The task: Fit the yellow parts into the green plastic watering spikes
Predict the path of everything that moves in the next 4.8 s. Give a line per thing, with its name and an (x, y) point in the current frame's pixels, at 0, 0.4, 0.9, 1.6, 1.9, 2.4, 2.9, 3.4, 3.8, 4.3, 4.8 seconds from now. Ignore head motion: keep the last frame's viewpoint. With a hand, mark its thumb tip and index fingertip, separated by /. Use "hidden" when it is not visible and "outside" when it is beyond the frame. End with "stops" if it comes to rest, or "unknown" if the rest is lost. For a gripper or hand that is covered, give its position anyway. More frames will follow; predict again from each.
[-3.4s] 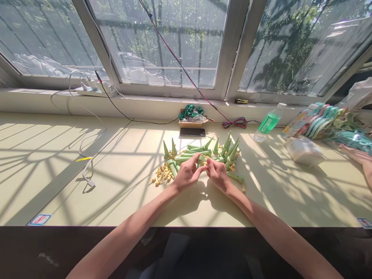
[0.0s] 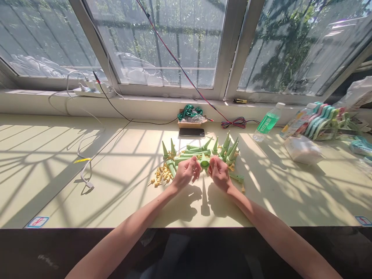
left hand: (196, 158)/(199, 170) (201, 160)/(199, 169) (205, 165)/(202, 169) (205, 165)/(204, 171) (204, 163)/(202, 173) (205, 164)/(205, 170) (205, 164)/(207, 167) (205, 165)/(209, 170) (204, 165)/(206, 171) (206, 164)/(203, 170) (206, 174)/(205, 171)

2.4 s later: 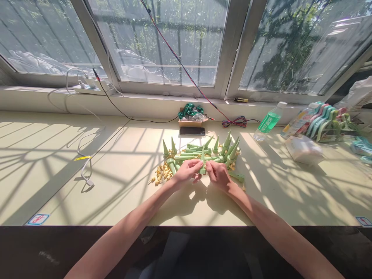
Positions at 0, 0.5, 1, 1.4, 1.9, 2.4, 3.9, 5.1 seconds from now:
green plastic watering spike: (203, 163) (204, 160) (204, 159) (204, 159) (203, 161) (205, 167) (202, 174) (202, 174)
left hand: (205, 162)/(205, 169) (206, 162)/(207, 166) (205, 164)/(209, 169) (205, 164)/(207, 170) (206, 163)/(203, 168) (207, 173)/(205, 170) (186, 159)/(185, 161) (188, 161)/(188, 163)
right hand: (207, 164)/(212, 174) (203, 166)/(209, 173) (201, 169)/(203, 173) (201, 169)/(204, 173) (216, 156)/(212, 163) (217, 153)/(213, 156) (207, 157)/(206, 162) (207, 158)/(207, 164)

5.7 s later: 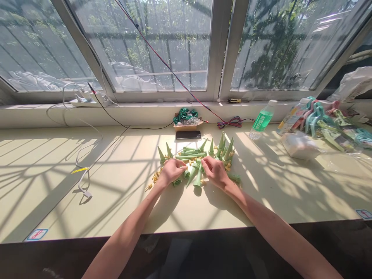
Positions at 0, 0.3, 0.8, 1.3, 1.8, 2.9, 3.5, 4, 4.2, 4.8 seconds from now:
green plastic watering spike: (192, 174) (192, 174) (192, 174) (192, 174) (192, 174) (192, 174) (196, 177) (198, 181) (198, 180) (192, 175)
small yellow valve part: hidden hidden hidden hidden hidden (196, 167) (206, 156) stops
left hand: (188, 166)/(186, 169) (187, 167)/(186, 170) (190, 166)/(186, 171) (187, 168)/(185, 172) (192, 161)/(190, 162) (196, 163)/(195, 168) (200, 175)/(198, 179) (203, 183)/(201, 181) (203, 183)/(201, 182) (197, 166)/(196, 168)
right hand: (202, 161)/(203, 167) (203, 161)/(203, 167) (203, 161)/(203, 167) (203, 161)/(203, 167) (201, 164)/(201, 166) (199, 169)/(197, 168) (208, 159)/(205, 160) stops

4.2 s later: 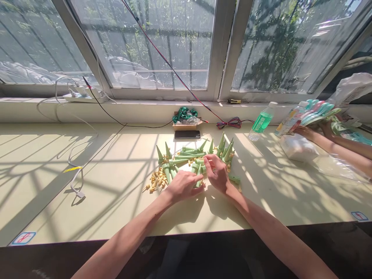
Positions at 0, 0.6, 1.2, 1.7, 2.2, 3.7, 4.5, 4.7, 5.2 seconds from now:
green plastic watering spike: (198, 181) (191, 176) (191, 161) (193, 159) stops
small yellow valve part: (205, 157) (204, 157) (202, 158) (202, 159) (200, 159) (197, 161) stops
left hand: (202, 184)/(199, 183) (196, 167)/(195, 169) (193, 163)/(190, 161) (197, 166)/(192, 158) (197, 166)/(194, 161) stops

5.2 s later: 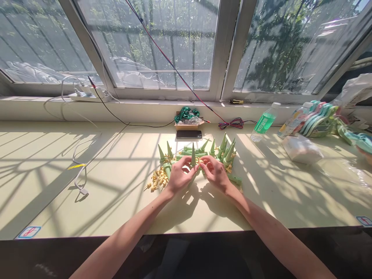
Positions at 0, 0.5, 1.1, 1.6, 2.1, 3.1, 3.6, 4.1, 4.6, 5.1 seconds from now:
right hand: (201, 164)/(200, 162) (201, 163)/(201, 167) (201, 164)/(201, 162) (202, 162)/(202, 166) (201, 163)/(201, 164) (202, 163)/(204, 170) (200, 165)/(201, 166) (202, 163)/(206, 172) (201, 164)/(202, 170) (201, 164)/(202, 167)

